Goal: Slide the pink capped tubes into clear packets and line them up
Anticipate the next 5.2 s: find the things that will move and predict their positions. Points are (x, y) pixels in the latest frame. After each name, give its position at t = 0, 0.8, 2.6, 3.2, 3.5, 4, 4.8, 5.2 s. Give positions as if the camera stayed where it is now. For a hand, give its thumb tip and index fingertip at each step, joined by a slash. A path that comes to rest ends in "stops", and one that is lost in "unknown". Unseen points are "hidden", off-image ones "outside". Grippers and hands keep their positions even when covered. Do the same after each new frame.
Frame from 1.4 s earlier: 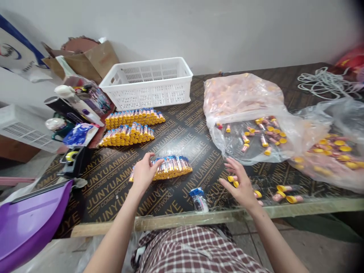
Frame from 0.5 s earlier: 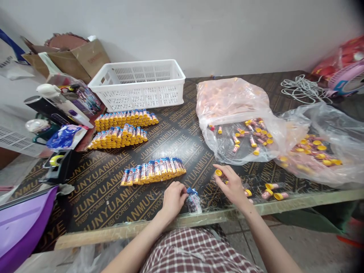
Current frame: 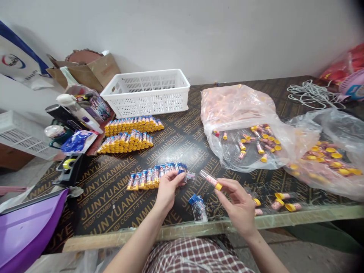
pink tube with yellow cap: (211, 180) (194, 186) (150, 176) hidden hidden hidden hidden hidden
pink tube with yellow cap: (237, 191) (237, 191) (239, 191) (219, 194) (214, 194) (214, 181) (197, 186) (195, 189)
clear packet with blue top: (187, 175) (188, 180) (150, 174) hidden hidden hidden hidden hidden
clear packet with blue top: hidden hidden (197, 208) (199, 206) (199, 207) (190, 182) (186, 179) (191, 185)
left hand: (187, 175)/(183, 175) (184, 173)/(184, 174) (156, 170)/(148, 167) (198, 202)/(192, 202) (193, 201)/(193, 204) (192, 187)/(185, 179) (182, 171)/(184, 177) (193, 181)/(192, 177)
right hand: (218, 191)/(218, 183) (206, 199)/(200, 191) (237, 193)/(239, 179) (218, 198)/(216, 191) (213, 197)/(209, 192) (221, 188)/(218, 180) (207, 198)/(203, 188) (206, 198)/(200, 185)

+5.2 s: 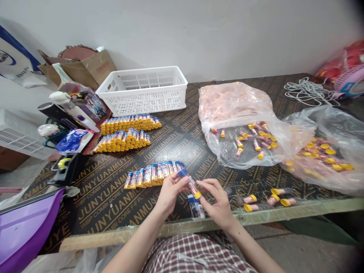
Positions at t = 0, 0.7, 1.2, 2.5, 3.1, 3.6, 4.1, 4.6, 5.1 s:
pink tube with yellow cap: (192, 187) (199, 197) (198, 196) hidden hidden hidden hidden hidden hidden
pink tube with yellow cap: hidden (228, 191) (228, 191) (222, 195) (219, 191) (209, 178) (200, 187) (187, 187) (194, 199)
clear packet with blue top: (188, 182) (198, 194) (197, 194) hidden hidden hidden hidden hidden hidden
clear packet with blue top: hidden hidden hidden (196, 204) (196, 205) (188, 187) (180, 181) (183, 183) (193, 196)
left hand: (190, 178)/(189, 175) (202, 194)/(203, 193) (202, 194)/(202, 192) (191, 197)/(189, 196) (190, 198)/(191, 199) (191, 190)/(183, 180) (175, 176)/(175, 181) (181, 178)/(179, 175) (197, 193)/(198, 192)
right hand: (203, 195)/(197, 183) (203, 207)/(201, 179) (201, 208)/(202, 178) (220, 194)/(215, 181) (218, 193)/(215, 190) (216, 188)/(215, 181) (210, 199)/(206, 191) (201, 201)/(193, 196) (201, 207)/(194, 178)

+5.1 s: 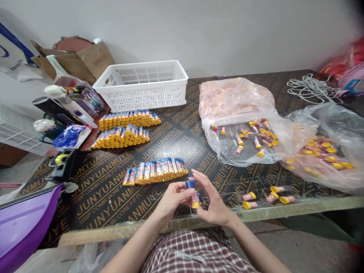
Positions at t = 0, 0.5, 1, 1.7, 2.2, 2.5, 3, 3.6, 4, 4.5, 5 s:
pink tube with yellow cap: (193, 196) (194, 196) (195, 196) (128, 174) hidden hidden hidden hidden hidden hidden hidden
pink tube with yellow cap: (249, 196) (249, 196) (249, 196) (249, 196) (249, 196) (249, 196) (249, 195) (220, 171) (206, 175) (192, 183) (196, 191)
clear packet with blue top: (192, 193) (193, 193) (194, 193) (130, 172) hidden hidden hidden hidden hidden hidden hidden
clear packet with blue top: hidden hidden hidden (193, 203) (193, 203) (195, 202) (195, 202) (189, 173) (185, 169) (188, 177) (195, 188)
left hand: (196, 191)/(198, 190) (197, 192)/(198, 192) (197, 191)/(199, 193) (134, 167)/(130, 171) (130, 166)/(132, 171) (193, 198)/(191, 197) (188, 193)/(190, 192) (189, 173)/(186, 173) (180, 165)/(180, 169) (189, 174)/(186, 169) (197, 185)/(197, 185)
right hand: (200, 205)/(194, 176) (200, 207)/(196, 177) (200, 207)/(198, 176) (206, 183)/(212, 160) (212, 180)/(218, 160) (237, 178)/(237, 167) (249, 199)/(243, 194) (215, 172)/(216, 167) (211, 184)/(207, 175) (202, 192)/(196, 178) (202, 202)/(196, 171)

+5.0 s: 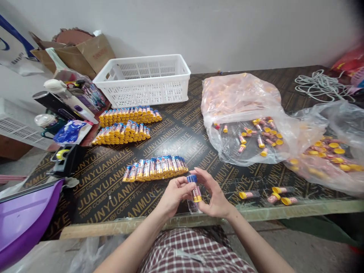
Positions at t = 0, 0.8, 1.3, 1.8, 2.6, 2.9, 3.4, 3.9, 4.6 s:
pink tube with yellow cap: (195, 190) (196, 191) (125, 170) (125, 173) hidden hidden hidden hidden hidden
pink tube with yellow cap: (247, 195) (247, 195) (247, 195) (247, 195) (247, 194) (232, 177) (212, 178) (203, 185) (195, 188)
clear packet with blue top: (195, 187) (194, 189) (123, 166) (123, 171) hidden hidden hidden hidden hidden
clear packet with blue top: hidden hidden (189, 201) (189, 201) (195, 200) (196, 197) (187, 177) (188, 178) (193, 184)
left hand: (196, 184)/(197, 184) (195, 186)/(197, 185) (134, 163)/(132, 163) (124, 165)/(120, 175) (190, 192)/(192, 194) (194, 190)/(189, 190) (186, 176)/(185, 178) (182, 173)/(183, 178) (195, 180)/(198, 181)
right hand: (201, 201)/(196, 170) (201, 202)/(198, 172) (197, 187)/(207, 158) (211, 176)/(212, 161) (256, 198)/(247, 193) (228, 182)/(228, 177) (217, 187)/(214, 179) (211, 196)/(206, 186) (202, 195)/(204, 170)

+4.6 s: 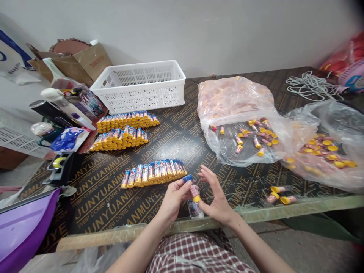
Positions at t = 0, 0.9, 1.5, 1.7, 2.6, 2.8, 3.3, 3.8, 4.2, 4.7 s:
pink tube with yellow cap: (193, 191) (194, 192) (192, 193) (189, 194) (124, 176) hidden hidden hidden hidden hidden
pink tube with yellow cap: (279, 189) (279, 189) (279, 189) (279, 189) (279, 189) (279, 189) (283, 188) (247, 188) (207, 187) (195, 195)
clear packet with blue top: (191, 187) (192, 189) (191, 191) (189, 191) (124, 175) hidden hidden hidden hidden hidden
clear packet with blue top: hidden hidden hidden hidden (193, 204) (193, 204) (196, 205) (194, 193) (186, 186) (187, 189)
left hand: (193, 183)/(196, 183) (194, 186)/(194, 190) (190, 186)/(191, 191) (189, 188)/(190, 191) (125, 167)/(127, 176) (177, 189)/(177, 192) (191, 196)/(188, 200) (193, 190)/(185, 188) (184, 183)/(183, 184) (179, 180)/(180, 184)
right hand: (201, 197)/(201, 172) (200, 203)/(193, 175) (198, 202)/(190, 176) (196, 202)/(188, 177) (200, 180)/(199, 164) (209, 183)/(207, 171) (271, 184)/(279, 184) unknown

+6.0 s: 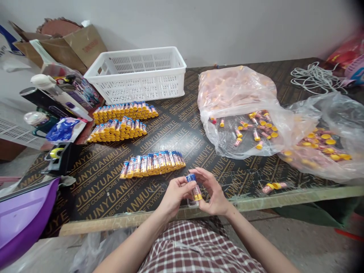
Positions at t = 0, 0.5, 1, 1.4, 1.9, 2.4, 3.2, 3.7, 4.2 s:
pink tube with yellow cap: (195, 189) (195, 188) (119, 167) hidden hidden hidden hidden hidden hidden
pink tube with yellow cap: (268, 188) (268, 188) (268, 188) (268, 188) (268, 188) (267, 184) (202, 173) (196, 174) (189, 179)
clear packet with blue top: (194, 186) (194, 186) (125, 164) hidden hidden hidden hidden hidden hidden
clear packet with blue top: hidden hidden (191, 195) (191, 195) (192, 194) (193, 194) (177, 165) (178, 167) (184, 173)
left hand: (197, 183)/(197, 183) (196, 183)/(197, 184) (132, 159)/(128, 162) unknown
right hand: (201, 200)/(197, 170) (200, 200)/(198, 170) (191, 166)/(194, 148) (190, 166)/(190, 156) (224, 169)/(223, 163) (261, 182)/(269, 178) (210, 185)/(207, 176) (204, 188)/(198, 180) (198, 187)/(196, 171)

